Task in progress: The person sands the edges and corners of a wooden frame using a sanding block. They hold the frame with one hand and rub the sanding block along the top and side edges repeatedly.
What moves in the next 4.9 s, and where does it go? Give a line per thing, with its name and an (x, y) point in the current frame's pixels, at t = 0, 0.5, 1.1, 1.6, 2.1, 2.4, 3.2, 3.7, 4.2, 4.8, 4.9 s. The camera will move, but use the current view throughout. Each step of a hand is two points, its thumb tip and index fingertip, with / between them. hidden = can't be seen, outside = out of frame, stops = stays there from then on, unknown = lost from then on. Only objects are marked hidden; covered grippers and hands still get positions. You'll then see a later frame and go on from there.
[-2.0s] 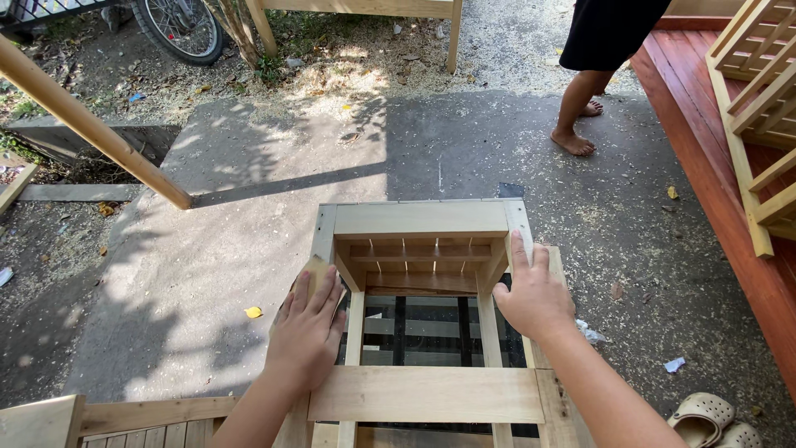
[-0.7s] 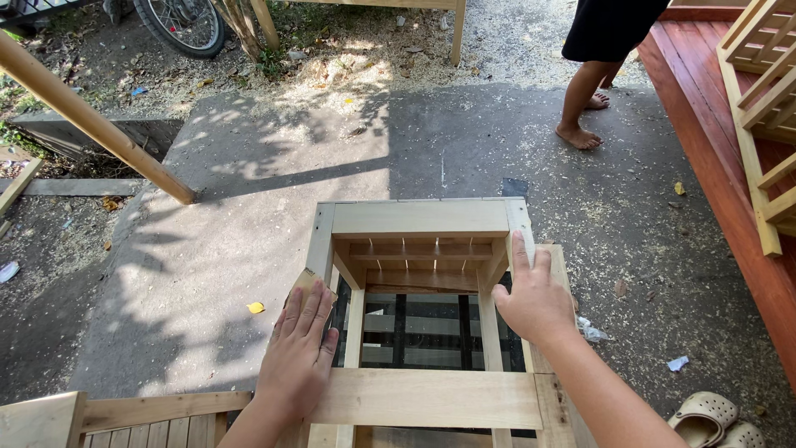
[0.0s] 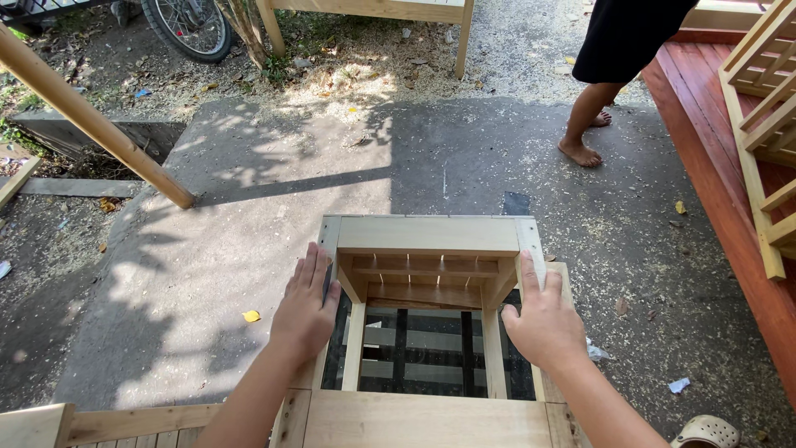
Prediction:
folded sandpaper sheet: (311, 269) (303, 317) (292, 307) (302, 242) (315, 243) (303, 304) (311, 276) (291, 324) (285, 326) (302, 310) (305, 292)
left hand: (338, 281)/(320, 245) (333, 357)/(319, 310) (348, 321)/(333, 278) (355, 226)/(338, 200) (345, 254)/(330, 222) (337, 340)/(322, 297) (341, 300)/(324, 263) (338, 347)/(327, 301) (336, 349)/(324, 302) (328, 347)/(318, 303) (332, 329)/(319, 285)

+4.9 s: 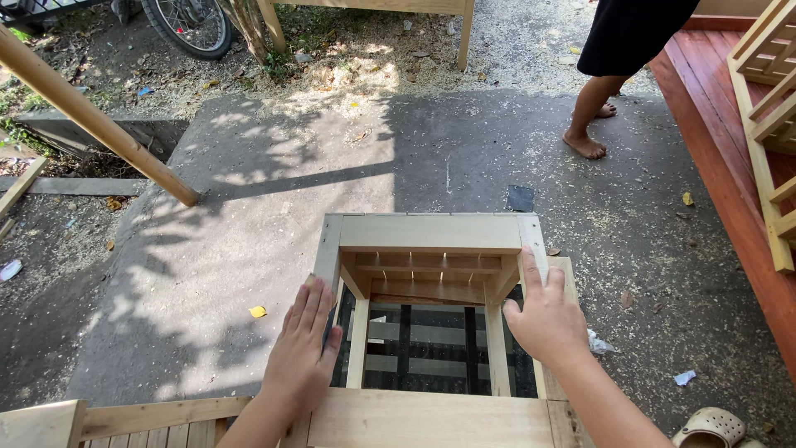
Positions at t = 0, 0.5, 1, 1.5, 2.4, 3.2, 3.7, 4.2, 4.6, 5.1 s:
folded sandpaper sheet: (310, 290) (314, 269) (313, 236) (325, 245) (324, 269) (316, 318) (322, 296) (311, 298) (285, 368) (302, 374)
pale wooden stool frame: (428, 356) (429, 357) (436, 355) (442, 344) (438, 342) (443, 342) (446, 331) (435, 320) (430, 323) (434, 327)
left hand: (337, 326)/(324, 283) (342, 302)/(331, 263) (359, 236)/(343, 207) (355, 259)/(342, 227) (355, 302)/(340, 261) (349, 362)/(335, 314) (356, 327)/(341, 285) (349, 307)/(326, 270) (340, 353)/(320, 313) (339, 393)/(320, 346)
right hand: (510, 304)/(531, 245) (514, 304)/(536, 245) (524, 299)/(542, 241) (520, 288)/(543, 235) (525, 315)/(556, 273) (527, 320)/(565, 269) (536, 301)/(563, 255) (517, 315)/(544, 281) (508, 381)/(535, 305) (535, 395)/(548, 322)

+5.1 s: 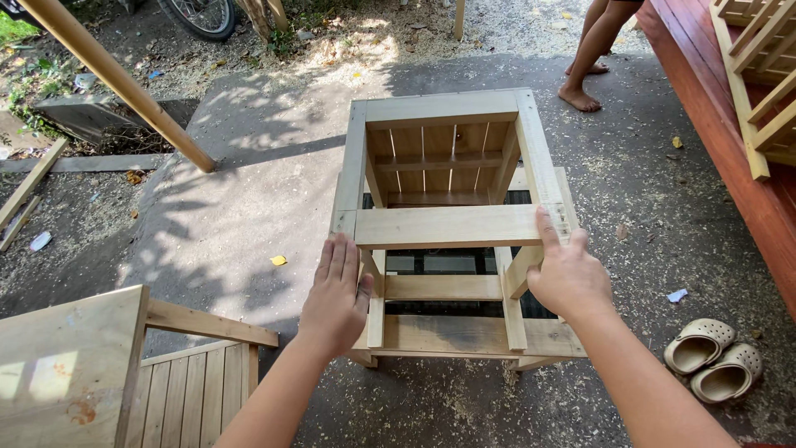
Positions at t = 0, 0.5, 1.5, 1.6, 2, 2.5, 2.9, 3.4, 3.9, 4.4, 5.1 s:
folded sandpaper sheet: (332, 264) (334, 284) (328, 262) (325, 294) (333, 223) (331, 221) (327, 252) (326, 272) (322, 280) (329, 248) (325, 277)
left hand: (365, 278)/(346, 243) (355, 298)/(336, 257) (385, 256)/(361, 219) (383, 295)/(363, 251) (381, 201)/(356, 176) (386, 199)/(359, 176) (380, 241)/(362, 211) (377, 270)/(364, 238) (374, 285)/(359, 246) (381, 246)/(362, 213) (379, 286)/(362, 245)
right hand: (536, 270)/(544, 207) (537, 267)/(547, 209) (544, 267)/(560, 207) (542, 269)/(560, 210) (539, 267)/(558, 209) (541, 268)/(557, 212) (542, 269)/(559, 212) (547, 266)/(561, 212) (545, 270)/(562, 215) stops

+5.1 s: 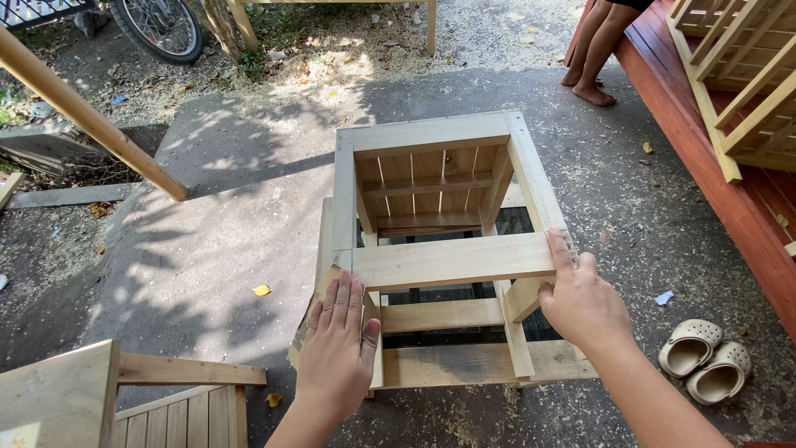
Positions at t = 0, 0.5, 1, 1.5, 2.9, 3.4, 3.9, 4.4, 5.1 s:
folded sandpaper sheet: (316, 314) (317, 294) (323, 245) (324, 236) (311, 298) (317, 259) (325, 225) (317, 251) (321, 236)
left hand: (374, 319)/(354, 276) (379, 286)/(356, 251) (374, 226)/(348, 199) (374, 215)/(349, 191) (375, 292)/(353, 254) (375, 246)/(353, 217) (368, 206)/(344, 183) (371, 236)/(349, 207) (371, 213)/(348, 188)

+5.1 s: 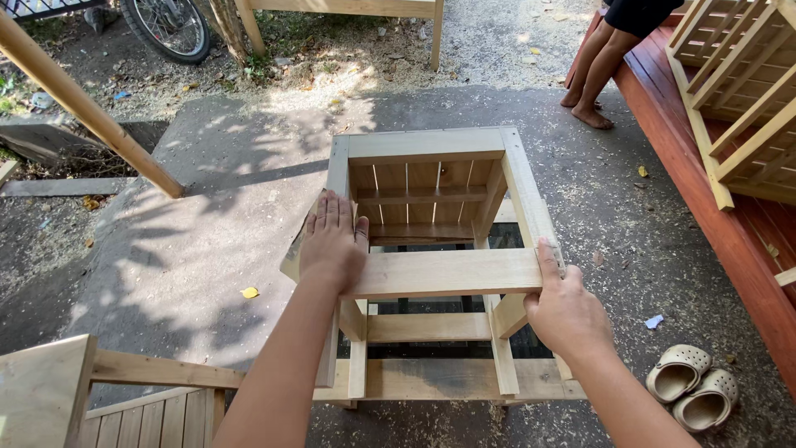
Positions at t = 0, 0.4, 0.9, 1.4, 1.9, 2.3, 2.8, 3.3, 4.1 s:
folded sandpaper sheet: (311, 240) (306, 292) (298, 320) (296, 323) (293, 321) (312, 242) (315, 238) (309, 328) (433, 211)
pale wooden stool frame: (435, 266) (433, 269) (436, 269) (434, 267) (432, 269) (437, 267) (436, 266) (435, 253) (439, 288)
left hand: (363, 220)/(342, 194) (357, 287)/(340, 250) (358, 318)/(338, 277) (359, 326)/(340, 281) (355, 324)/(337, 280) (368, 226)/(346, 198) (368, 223)/(351, 197) (368, 316)/(354, 305) (341, 232)/(325, 220)
right hand: (532, 295)/(545, 240) (529, 298)/(545, 240) (530, 297)/(546, 241) (527, 297)/(543, 243) (524, 299)/(541, 246) (536, 300)/(551, 242) (532, 297)/(551, 239) (509, 282)/(523, 236) (424, 211)/(419, 206)

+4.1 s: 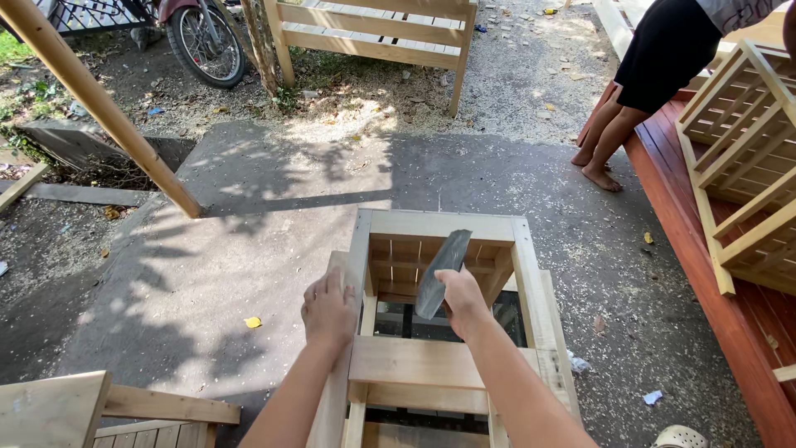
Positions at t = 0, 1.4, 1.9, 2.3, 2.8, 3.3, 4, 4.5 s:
folded sandpaper sheet: (442, 273) (386, 274) (379, 294) (381, 280) (384, 296) (390, 274) (392, 281) (388, 299)
pale wooden stool frame: (440, 348) (464, 367) stops
left hand: (351, 284)/(337, 268) (367, 273)/(363, 257) (370, 274)/(357, 256) (370, 275)/(354, 257) (369, 277)/(354, 261) (372, 273)/(342, 252) (368, 272)/(333, 250) (366, 273)/(335, 251)
right hand: (433, 272)/(428, 265) (372, 285)/(371, 280) (370, 281)/(382, 265) (372, 283)/(381, 274) (373, 284)/(377, 276) (377, 282)/(380, 281) (381, 287)/(368, 297) (379, 297)/(368, 302)

